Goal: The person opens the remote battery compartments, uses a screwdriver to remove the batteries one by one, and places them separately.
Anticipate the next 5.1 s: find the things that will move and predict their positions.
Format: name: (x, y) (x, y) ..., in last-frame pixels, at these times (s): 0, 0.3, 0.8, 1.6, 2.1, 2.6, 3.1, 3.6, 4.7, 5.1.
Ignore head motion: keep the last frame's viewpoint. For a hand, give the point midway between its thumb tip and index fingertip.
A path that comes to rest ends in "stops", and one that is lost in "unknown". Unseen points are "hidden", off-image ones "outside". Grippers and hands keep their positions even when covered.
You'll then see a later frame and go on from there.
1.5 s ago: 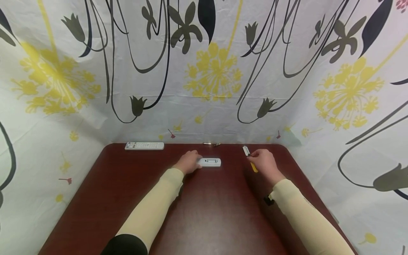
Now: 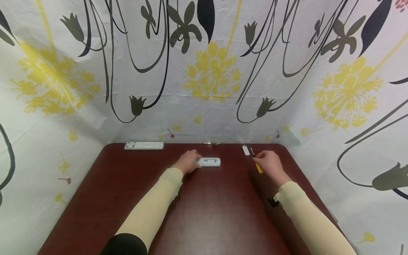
yellow-handled screwdriver: (256, 162) (256, 163) (255, 166) (253, 169) stops
left hand: (206, 161) (206, 161) (206, 161) (206, 161) (206, 161) (206, 161) (206, 161) (206, 161) (201, 160) (192, 164)
right hand: (259, 160) (258, 161) (257, 164) (257, 168) (257, 171) (257, 172) (256, 172) (257, 172) (250, 166) (239, 166)

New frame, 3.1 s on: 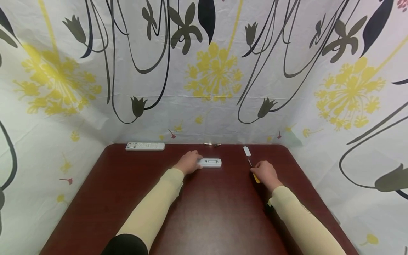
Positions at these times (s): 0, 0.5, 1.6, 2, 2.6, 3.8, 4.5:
left hand: (206, 162) (207, 162) (202, 160) (193, 164) (184, 169) (157, 163) (145, 148)
right hand: (257, 173) (258, 173) (251, 166) (240, 166) (227, 171) (225, 176) (225, 180)

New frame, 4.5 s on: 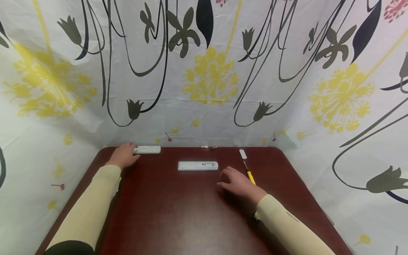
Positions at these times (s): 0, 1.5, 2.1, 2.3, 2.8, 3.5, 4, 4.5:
white remote control: (141, 149) (143, 152) (144, 153) (144, 152) (143, 152) (150, 149) (161, 151) (177, 156)
left hand: (141, 151) (141, 153) (143, 154) (144, 155) (144, 156) (151, 152) (161, 153) (176, 159)

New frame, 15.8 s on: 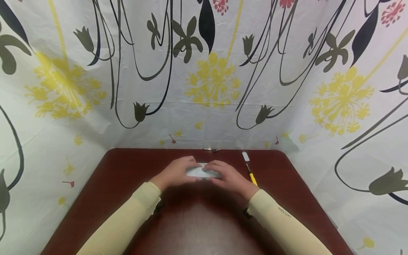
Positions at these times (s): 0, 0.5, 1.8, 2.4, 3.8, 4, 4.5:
white battery cover: (214, 174) (214, 174) (213, 178) (212, 175) (215, 171) (221, 167) (243, 156)
right hand: (209, 176) (210, 176) (209, 182) (211, 177) (213, 171) (219, 166) (243, 155)

